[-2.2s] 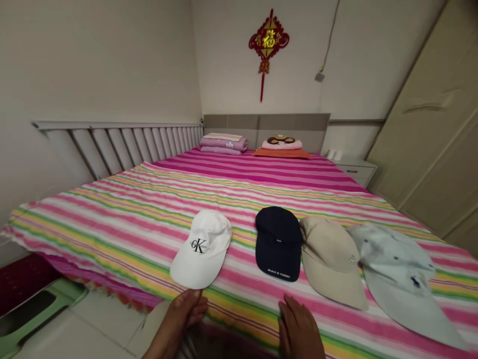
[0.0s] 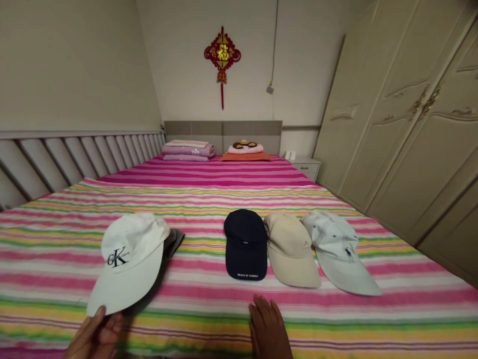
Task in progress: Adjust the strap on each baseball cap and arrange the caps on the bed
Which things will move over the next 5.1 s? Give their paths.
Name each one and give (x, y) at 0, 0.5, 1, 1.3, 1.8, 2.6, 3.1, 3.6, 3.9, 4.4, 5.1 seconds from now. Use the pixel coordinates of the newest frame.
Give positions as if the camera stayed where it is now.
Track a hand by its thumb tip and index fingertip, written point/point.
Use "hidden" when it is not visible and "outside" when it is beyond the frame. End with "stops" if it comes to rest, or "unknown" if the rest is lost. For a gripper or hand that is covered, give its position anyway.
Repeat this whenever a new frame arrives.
white CK baseball cap: (130, 259) (197, 292) (212, 320) (220, 344) outside outside outside outside outside outside outside
left hand: (115, 307)/(113, 295) outside/(205, 328) (168, 315)/(177, 309) (182, 300)/(195, 294) (190, 299)/(194, 302) (209, 311)/(214, 299) (221, 320)/(220, 301) (217, 304)/(219, 292) (215, 302)/(219, 293) (215, 305)/(219, 294) (216, 314)/(217, 297)
right hand: (255, 319)/(249, 307) (245, 300)/(225, 278) (249, 300)/(236, 290) (267, 330)/(247, 311) (275, 335)/(256, 322) (240, 299)/(241, 313) (224, 305)/(235, 314) (233, 291)/(238, 311) (235, 299)/(242, 314) (229, 300)/(234, 319) (229, 303)/(232, 336)

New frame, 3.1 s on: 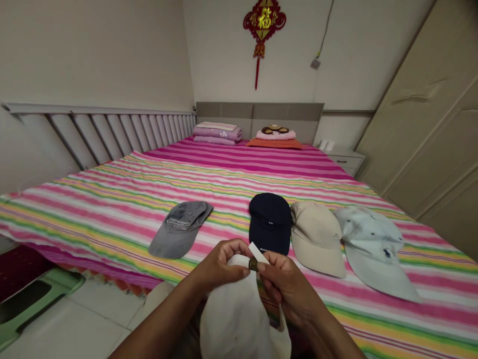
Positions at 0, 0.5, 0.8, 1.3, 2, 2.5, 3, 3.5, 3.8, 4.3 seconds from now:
white CK baseball cap: (239, 317) (242, 318) (243, 319) (242, 320) (242, 322) (243, 325) (243, 331) (243, 333) (244, 335) (237, 331)
left hand: (252, 272)/(250, 260) (249, 260)/(249, 252) (247, 258)/(249, 253) (248, 260)/(249, 254) (248, 267)/(247, 256) (250, 273)/(248, 261) (248, 277)/(246, 262) (242, 263)/(245, 263) (246, 270)/(250, 266) (231, 266)/(232, 267)
right hand: (255, 262)/(263, 272) (263, 253)/(266, 270) (264, 260)/(270, 273) (259, 260)/(263, 275) (260, 261)/(260, 286) (258, 268)/(266, 284) (259, 268)/(262, 290) (252, 273)/(256, 285) (253, 272)/(258, 284) (268, 275)/(259, 288)

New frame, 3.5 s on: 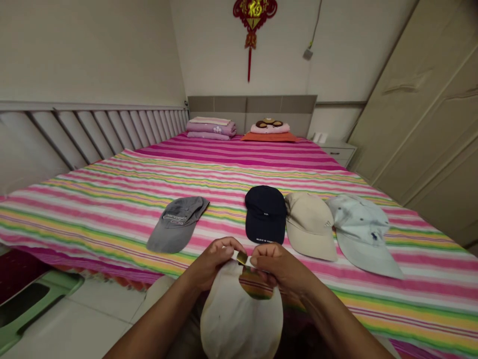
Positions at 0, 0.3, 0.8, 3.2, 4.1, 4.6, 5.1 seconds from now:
white CK baseball cap: (240, 314) (242, 315) (235, 313) (236, 269) (237, 272) (242, 270) (250, 272)
left hand: (237, 252)/(241, 251) (242, 258)/(246, 254) (227, 255)/(229, 256) (223, 228)/(234, 227) (214, 250)/(234, 249) (219, 246)/(237, 247) (225, 254)/(231, 245)
right hand: (248, 260)/(252, 270) (248, 259)/(254, 270) (263, 261)/(255, 274) (271, 244)/(250, 251) (272, 242)/(253, 245) (288, 258)/(246, 256) (293, 254)/(259, 255)

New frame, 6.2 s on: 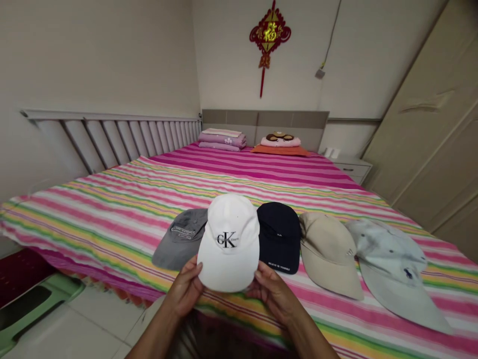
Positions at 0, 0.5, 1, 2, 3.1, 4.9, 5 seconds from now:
white CK baseball cap: (230, 240) (235, 218) (233, 221) stops
gray baseball cap: (181, 237) (181, 237) (181, 237) (181, 237) (239, 300) outside outside
left hand: (206, 262)/(209, 245) (219, 233)/(220, 225) (214, 236)/(215, 224) (200, 256)/(200, 256) (211, 351)/(216, 309) (245, 286)/(264, 300) (248, 281)/(258, 290)
right hand: (255, 273)/(246, 261) (255, 301)/(250, 297) stops

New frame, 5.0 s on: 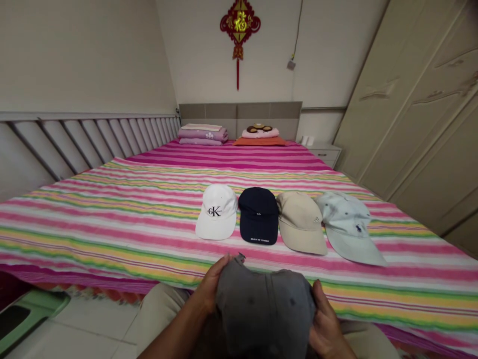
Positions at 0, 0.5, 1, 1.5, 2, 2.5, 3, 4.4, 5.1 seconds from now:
gray baseball cap: (265, 311) (263, 322) (263, 327) (265, 325) (253, 330) (255, 334) (255, 337) (252, 343) (249, 344)
left hand: (231, 254)/(240, 259) (230, 272)/(240, 269) (231, 291)/(239, 278) (238, 287)/(235, 284) (236, 280)/(235, 280) (244, 285)/(245, 285) (247, 290)/(248, 288) (248, 292)/(247, 286) (246, 293)/(247, 291)
right hand: (311, 281)/(282, 287) (300, 290)/(292, 280) (305, 296)/(310, 293) (308, 288)/(302, 290) (295, 275)/(287, 279) (273, 279)/(271, 287) (258, 278)/(255, 278) (254, 286)/(255, 292) (250, 289)/(257, 288)

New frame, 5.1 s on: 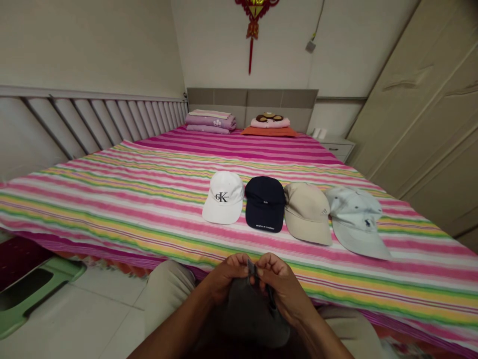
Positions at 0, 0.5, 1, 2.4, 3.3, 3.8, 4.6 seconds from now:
left hand: (251, 272)/(252, 270) (252, 269)/(252, 268) (255, 276)/(257, 274) (256, 278)/(265, 277) (256, 277)/(261, 283) (256, 275)/(257, 279) (256, 276)/(257, 281)
right hand: (256, 268)/(262, 268) (255, 270)/(259, 265) (258, 265)/(259, 270) (270, 256)/(270, 262) (263, 272)/(268, 269) (261, 265)/(271, 264) (261, 274)/(267, 278)

